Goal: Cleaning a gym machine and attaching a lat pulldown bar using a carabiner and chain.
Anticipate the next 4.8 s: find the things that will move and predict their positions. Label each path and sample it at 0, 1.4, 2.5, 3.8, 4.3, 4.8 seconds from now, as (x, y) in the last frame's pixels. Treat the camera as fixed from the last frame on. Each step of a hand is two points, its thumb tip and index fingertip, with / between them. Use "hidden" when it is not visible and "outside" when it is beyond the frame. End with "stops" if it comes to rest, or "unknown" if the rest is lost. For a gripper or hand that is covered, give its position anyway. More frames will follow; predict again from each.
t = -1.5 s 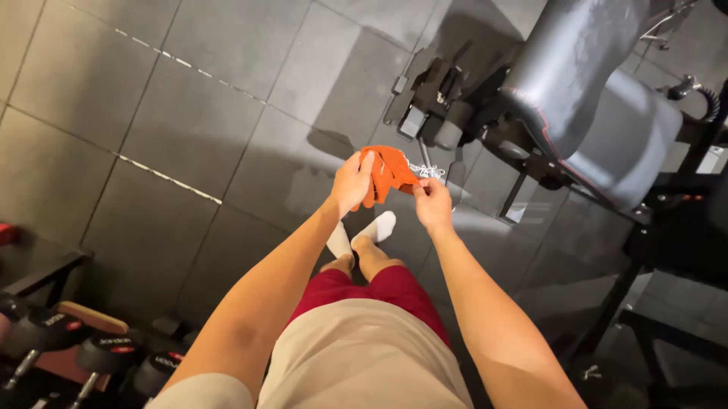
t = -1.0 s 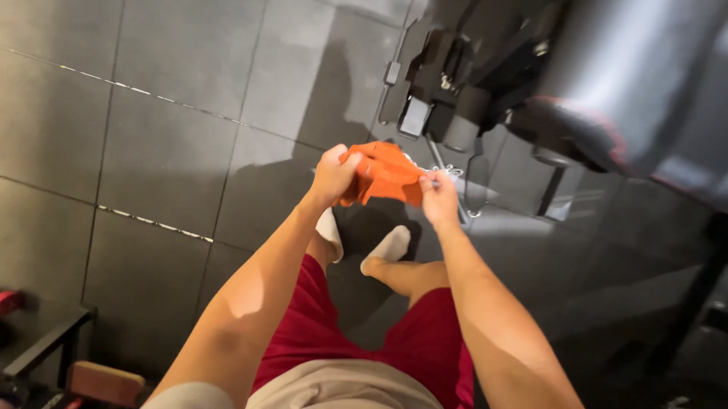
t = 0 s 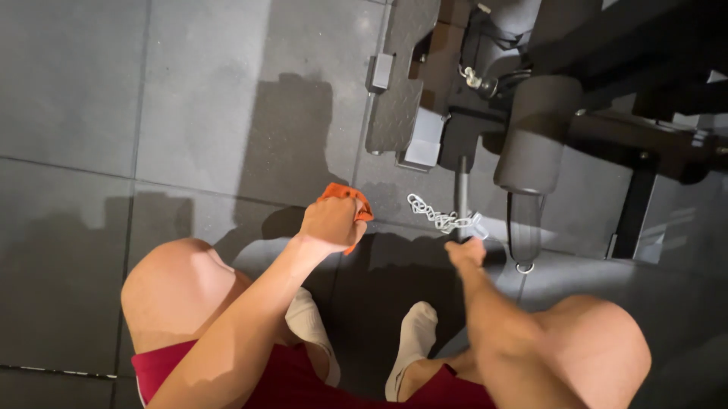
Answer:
orange cloth: (350, 204) (304, 233) (315, 268) (320, 268) (351, 206) outside
black pulldown bar with chain: (463, 222) (383, 203) (469, 142) (474, 62) hidden hidden
gray ankle strap with D-ring: (524, 227) (524, 227) (524, 227) (426, 231) (517, 266) outside
left hand: (356, 221)/(354, 216) (361, 256)/(356, 234) (375, 259)/(362, 244) (377, 254)/(376, 238) (397, 281)/(391, 258) (488, 388)/(452, 335)
right hand: (449, 244)/(464, 246) (404, 191)/(408, 202) (420, 199)/(417, 203) (452, 213)/(453, 213) (505, 230)/(489, 240) (668, 208)/(582, 231)

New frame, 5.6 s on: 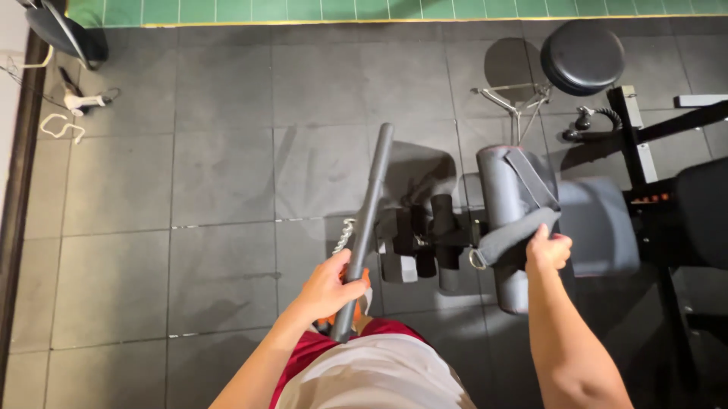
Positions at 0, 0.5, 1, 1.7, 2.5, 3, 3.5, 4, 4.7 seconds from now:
orange cloth: (359, 298) (341, 292) (313, 310) (302, 208) (353, 138) (291, 106) (376, 146) (326, 133) (374, 164)
black pulldown bar with chain: (366, 227) (360, 224) (340, 223) (377, 218) (381, 170) (390, 172) (376, 149) (382, 146) (364, 136)
left hand: (362, 283)/(358, 275) (349, 278)/(339, 272) (347, 267)/(334, 262) (285, 171)/(284, 157) (340, 141)/(349, 126) (288, 115)/(284, 95) (330, 123)/(367, 125) (346, 156)/(340, 170) (373, 145)/(381, 143)
right hand: (541, 227)/(554, 238) (537, 231)/(551, 237) (319, 305)/(330, 263) (378, 277)/(388, 273) (411, 237)/(420, 221) (436, 256)/(438, 234) (401, 254)/(409, 238) (380, 218)/(381, 222) (338, 221)/(363, 175)

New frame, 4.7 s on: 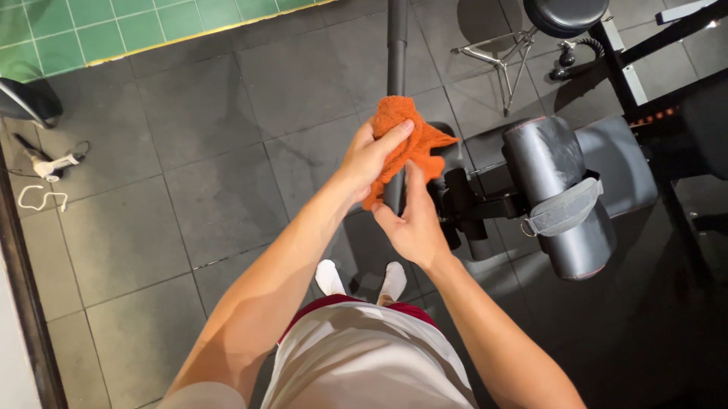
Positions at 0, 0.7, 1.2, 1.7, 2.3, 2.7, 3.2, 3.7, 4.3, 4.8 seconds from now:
orange cloth: (407, 142) (407, 199) (388, 222) (416, 203) (421, 209) (434, 195) (432, 213) (402, 254) (327, 246) (303, 172)
black pulldown bar with chain: (396, 114) (423, 140) (478, 137) (497, 136) (489, 161) (527, 184) (697, 266) outside (630, 208) (463, 159)
left hand: (407, 122)/(410, 118) (418, 197)/(419, 179) (404, 223)/(393, 197) (361, 154)/(419, 153) (432, 209)/(422, 184) (436, 198)/(433, 179) (427, 218)/(428, 197) (394, 268)/(404, 240) (324, 249)/(317, 239) (296, 184)/(290, 168)
right hand: (380, 205)/(399, 156) (413, 105)/(420, 112) (486, 98)/(492, 108) (497, 100)/(501, 113) (500, 110)/(502, 124) (544, 136)/(540, 159) (698, 186)/(684, 214) outside (668, 162)/(649, 190) (454, 142)/(458, 154)

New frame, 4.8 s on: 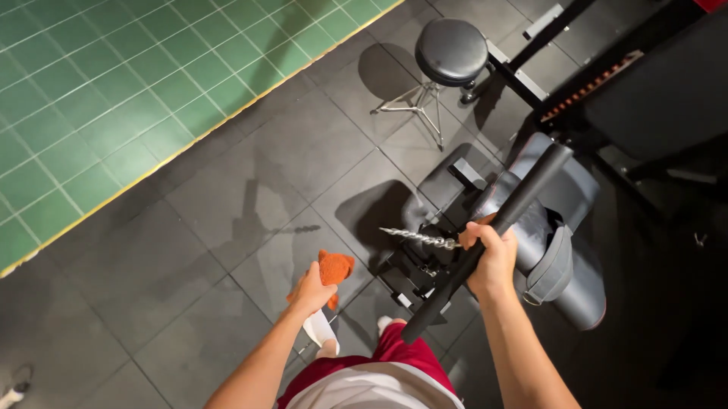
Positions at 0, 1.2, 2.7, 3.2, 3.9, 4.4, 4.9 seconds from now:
orange cloth: (333, 272) (349, 187) (292, 181) (302, 194) (341, 249) (345, 283) (401, 301)
black pulldown bar with chain: (487, 241) (449, 96) (362, 213) (344, 292) (392, 313) (438, 289) (466, 336)
left hand: (333, 287)/(319, 273) (383, 152)/(377, 155) (319, 156)/(319, 153) (310, 216)/(315, 214) (342, 279)/(350, 277) (362, 289)/(370, 276) (426, 302)/(426, 286)
right hand: (472, 227)/(480, 237) (441, 81)/(441, 89) (364, 248)/(363, 250) (428, 303)/(422, 307) (474, 283)/(462, 283) (491, 305)/(476, 303) (471, 327)/(462, 334)

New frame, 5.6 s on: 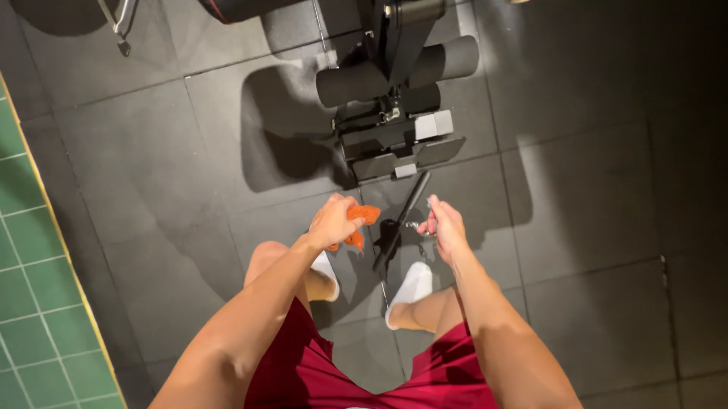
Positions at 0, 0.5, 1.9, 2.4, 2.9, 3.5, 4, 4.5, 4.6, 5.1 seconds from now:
orange cloth: (358, 222) (360, 222) (378, 202) (363, 190) stops
black pulldown bar with chain: (403, 219) (391, 237) (383, 235) (388, 222) (389, 218) (384, 212) stops
dark metal hinged footplate: (406, 160) (406, 160) (406, 160) (406, 160) (406, 160) (406, 160) (405, 161) (400, 181) stops
left hand: (360, 221)/(354, 208) (363, 219)/(360, 210) (376, 209)/(374, 196) (374, 132)/(375, 123) (385, 128)/(378, 124) stops
right hand: (435, 201)/(432, 216) (419, 192)/(414, 189) (392, 160)/(396, 154) (398, 180)/(398, 182) (387, 193)/(387, 187) (390, 113)/(389, 119) (391, 117)/(385, 121) stops

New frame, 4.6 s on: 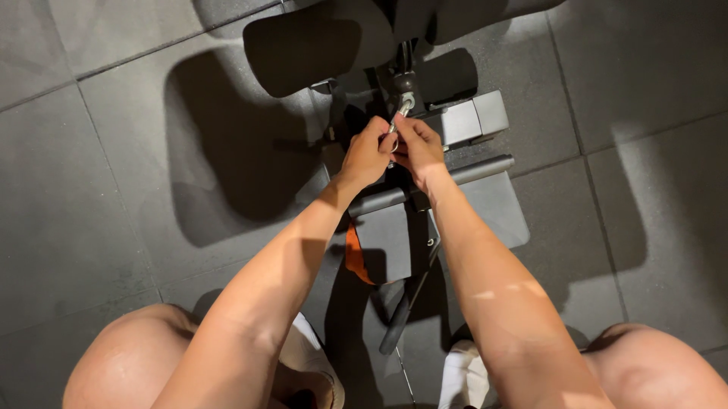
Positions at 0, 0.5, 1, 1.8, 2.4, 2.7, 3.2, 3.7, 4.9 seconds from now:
silver cable carabiner with ring: (398, 118) (397, 117) (397, 105) (399, 102) (397, 107) (398, 109) (394, 105) (399, 95) (398, 105)
left hand: (393, 134)/(387, 131) (393, 135)/(386, 132) (390, 109)/(386, 108) (392, 106)/(387, 105) (384, 115)/(380, 113) (389, 128)/(385, 124) (384, 121)/(381, 119) (392, 90)/(384, 93) (391, 127)/(391, 122)
right hand: (403, 116)/(396, 124) (406, 116)/(394, 125) (410, 121)/(396, 120) (413, 104)/(403, 100) (409, 109)/(401, 105) (395, 102)/(392, 109) (411, 100)/(394, 106) (419, 100)/(400, 98) (404, 114)/(399, 95)

